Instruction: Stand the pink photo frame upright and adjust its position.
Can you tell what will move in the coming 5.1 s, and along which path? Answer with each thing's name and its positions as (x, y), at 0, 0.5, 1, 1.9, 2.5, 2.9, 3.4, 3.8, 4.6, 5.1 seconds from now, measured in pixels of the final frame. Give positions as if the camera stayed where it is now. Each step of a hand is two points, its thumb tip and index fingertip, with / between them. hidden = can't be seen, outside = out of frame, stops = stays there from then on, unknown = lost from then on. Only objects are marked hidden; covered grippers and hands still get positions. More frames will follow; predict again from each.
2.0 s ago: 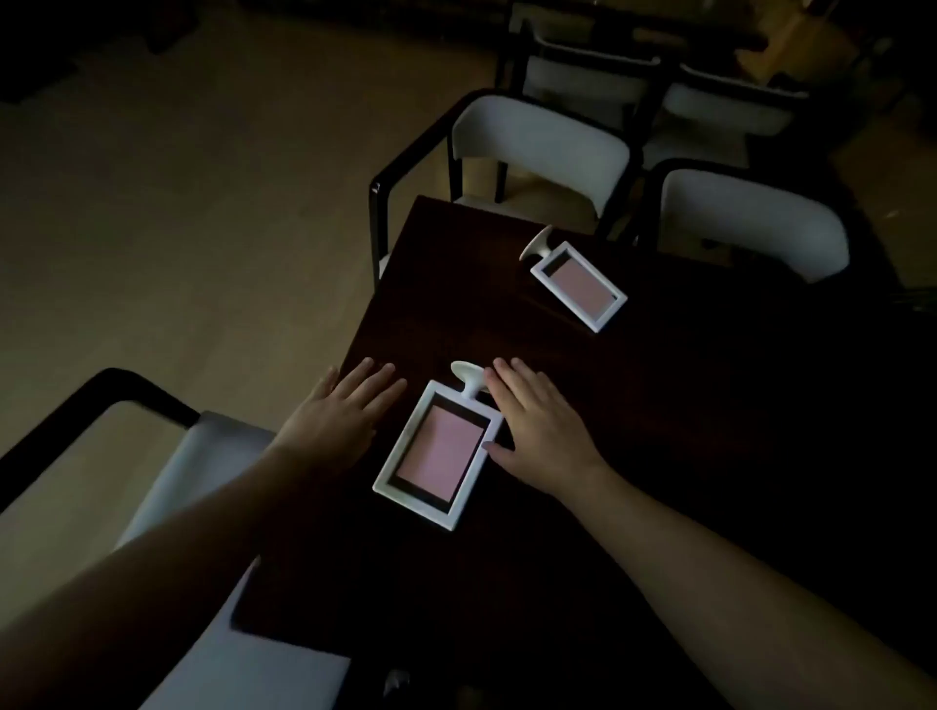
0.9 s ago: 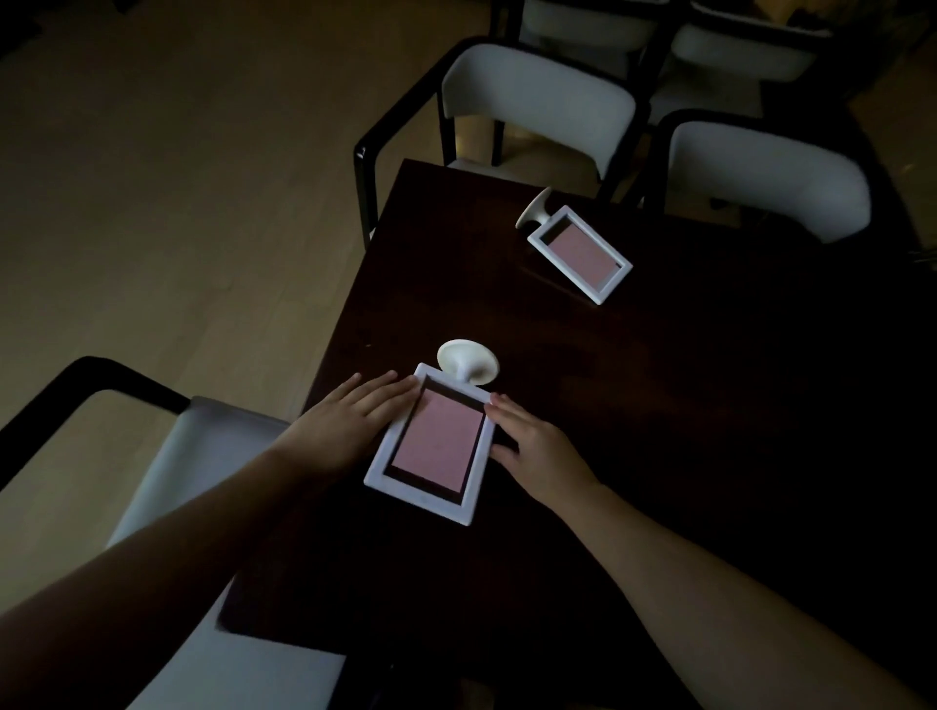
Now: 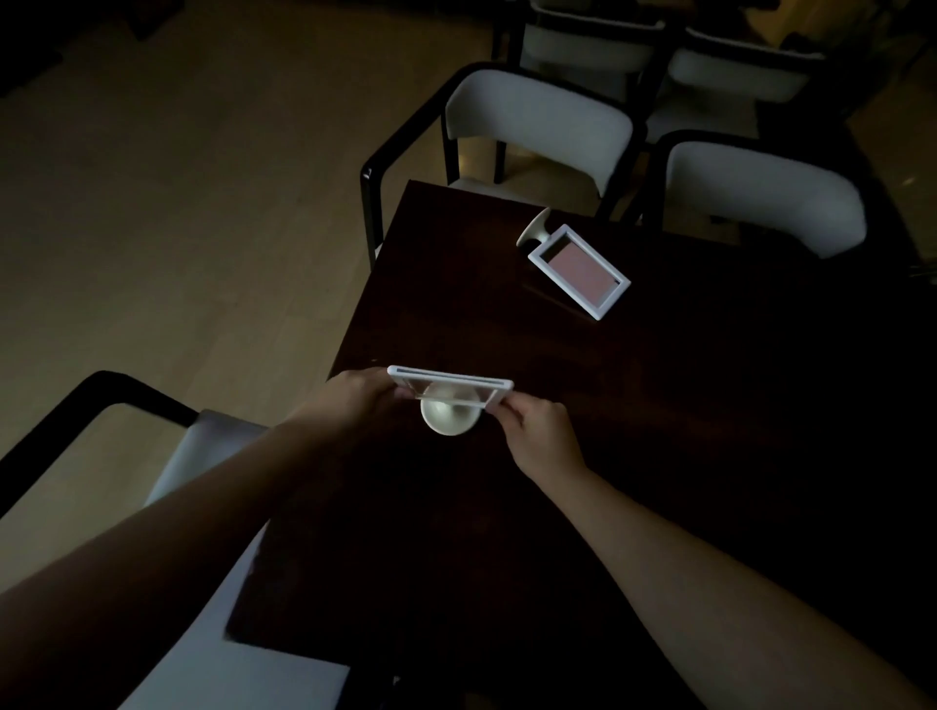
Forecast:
white photo frame with pink card: (451, 392) (452, 376) (452, 374) (455, 374) (493, 384) (563, 407) (664, 435) (729, 448) (841, 439) (902, 432)
left hand: (410, 392)/(425, 384) (411, 370)/(417, 373) (405, 411)/(394, 380) (441, 472)/(435, 419) (486, 483)/(480, 427) (565, 511)/(559, 451) (676, 542)/(665, 482) (732, 545)/(724, 490) (866, 532)/(851, 482) outside/(935, 486)
right hand: (493, 406)/(489, 396) (495, 394)/(489, 390) (502, 402)/(510, 386) (453, 459)/(459, 420) (498, 471)/(505, 429) (576, 493)/(579, 450) (683, 525)/(683, 481) (744, 535)/(744, 492) (868, 524)/(870, 485) outside

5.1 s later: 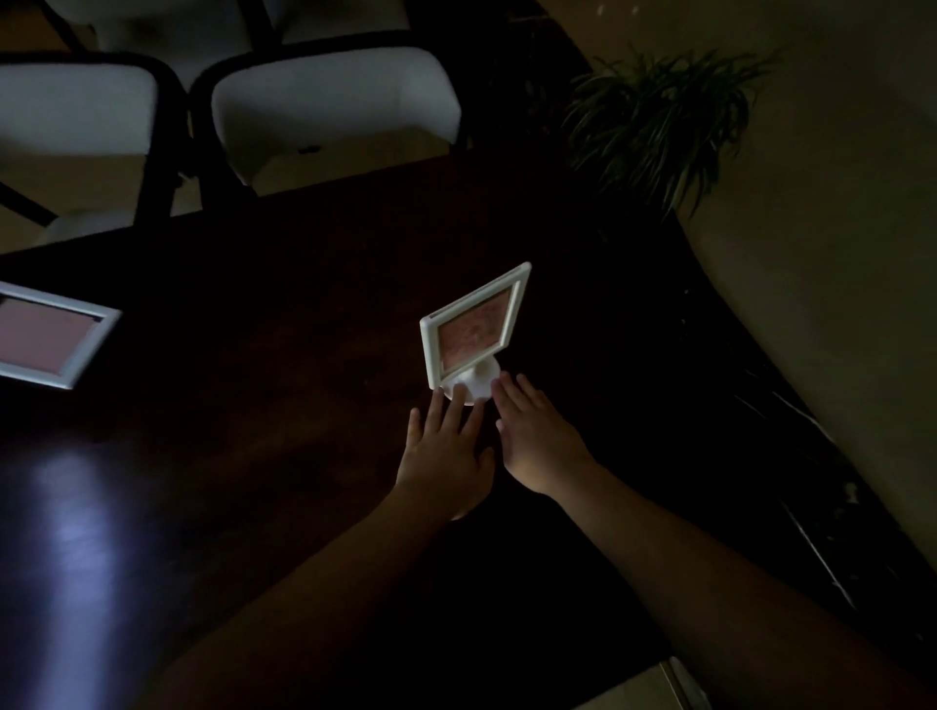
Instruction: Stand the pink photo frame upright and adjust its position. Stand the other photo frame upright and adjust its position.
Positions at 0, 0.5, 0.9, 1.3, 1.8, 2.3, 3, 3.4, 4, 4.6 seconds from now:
white photo frame with pink card: (473, 334) (520, 303) (557, 287) (575, 278) (581, 275) (591, 297) stops
white photo frame with pink and green card: (35, 335) (35, 335) (35, 335) (35, 335) (35, 335) (35, 335) (35, 335) (35, 335) (35, 332) (27, 386)
left hand: (493, 441)/(481, 392) (534, 406)/(524, 360) (566, 388)/(555, 345) (583, 377)/(572, 336) (556, 378)/(542, 327) (400, 403)/(371, 338) outside outside outside outside
right hand: (500, 417)/(501, 373) (544, 381)/(544, 342) (574, 362)/(574, 326) (590, 352)/(591, 319) (578, 361)/(580, 330) (455, 391)/(460, 350) (71, 417)/(45, 346) (13, 402)/(16, 314) (18, 396)/(30, 309) outside/(22, 364)

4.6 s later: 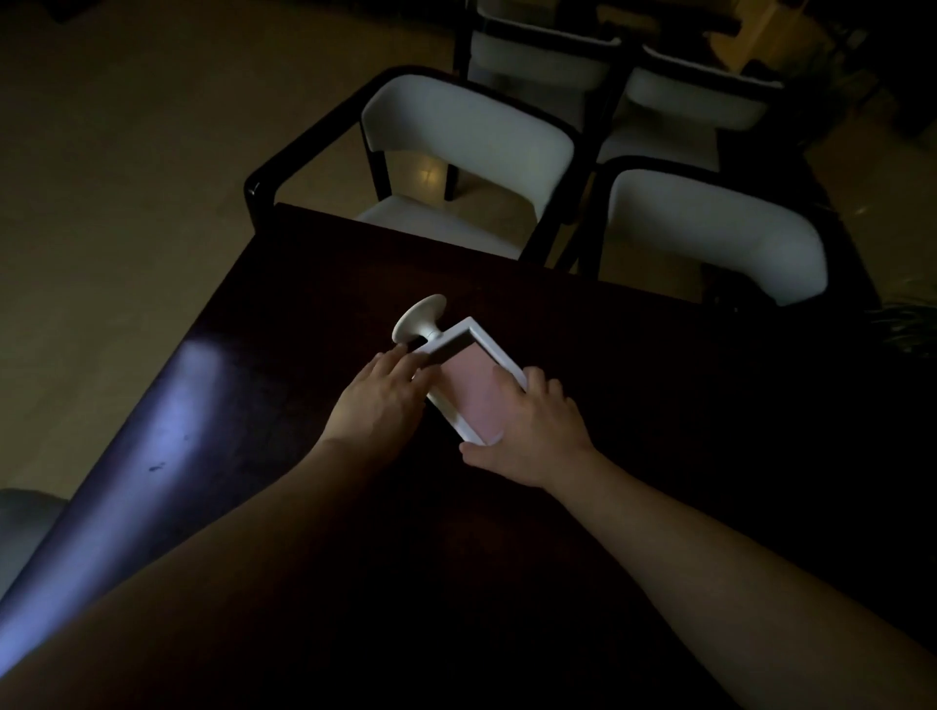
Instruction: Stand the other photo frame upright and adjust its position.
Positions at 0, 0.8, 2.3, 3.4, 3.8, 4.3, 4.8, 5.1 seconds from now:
white photo frame with pink and green card: (470, 381) (503, 396) (468, 397) (495, 411) (572, 444) (710, 484) (827, 513) (891, 529)
left hand: (420, 404)/(435, 362) (436, 425)/(452, 396) (449, 533)/(406, 448) (463, 546)/(468, 475) (535, 578)/(538, 505) (656, 610)/(656, 531) (761, 629)/(765, 553) (813, 639)/(820, 566)
right hand: (463, 453)/(501, 370) (574, 398)/(563, 379) (474, 517)/(513, 452) (450, 546)/(485, 476) (531, 583)/(553, 510) (669, 621)/(672, 550) (792, 643)/(781, 577) (848, 651)/(831, 589)

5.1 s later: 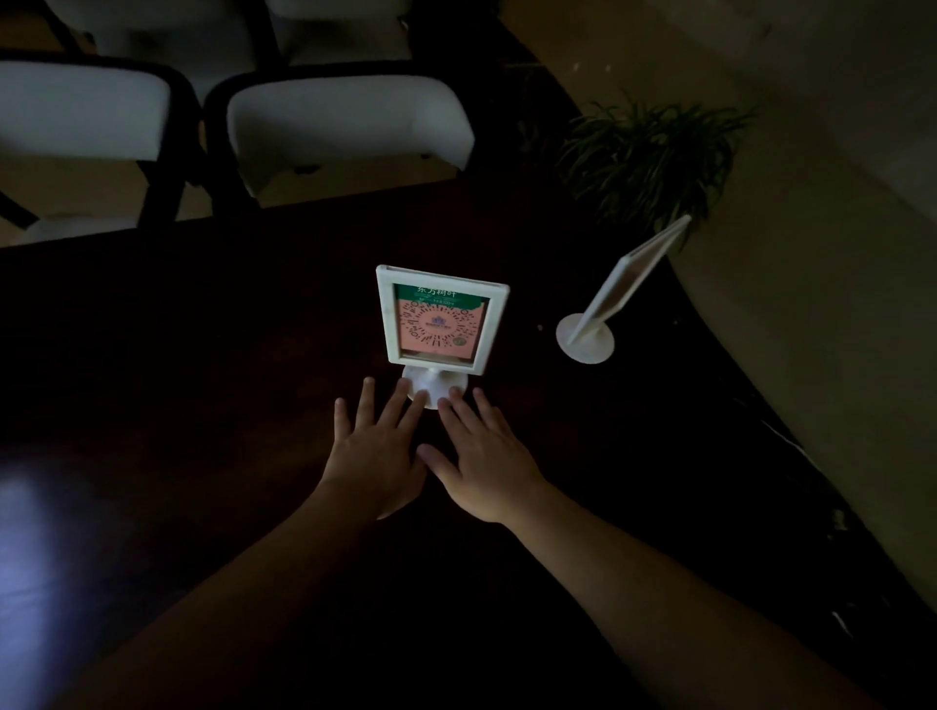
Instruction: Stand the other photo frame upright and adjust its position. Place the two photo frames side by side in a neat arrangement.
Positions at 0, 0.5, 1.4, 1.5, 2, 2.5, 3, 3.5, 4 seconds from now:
white photo frame with pink and green card: (439, 326) (492, 309) (527, 305) (530, 305) (549, 311) (575, 307) (574, 306) (572, 309) (564, 311)
left hand: (429, 446)/(423, 384) (478, 424)/(471, 368) (498, 429)/(481, 371) (494, 431)/(475, 370) (519, 370)/(497, 283) (569, 255)/(574, 201) (560, 257)/(565, 248) (565, 253)/(564, 251) (555, 257)/(557, 250)
right hand: (421, 443)/(442, 397) (475, 419)/(490, 380) (516, 418)/(522, 374) (519, 423)/(527, 376) (615, 363)/(617, 304) (681, 231)/(661, 193) (660, 240)/(645, 240) stops

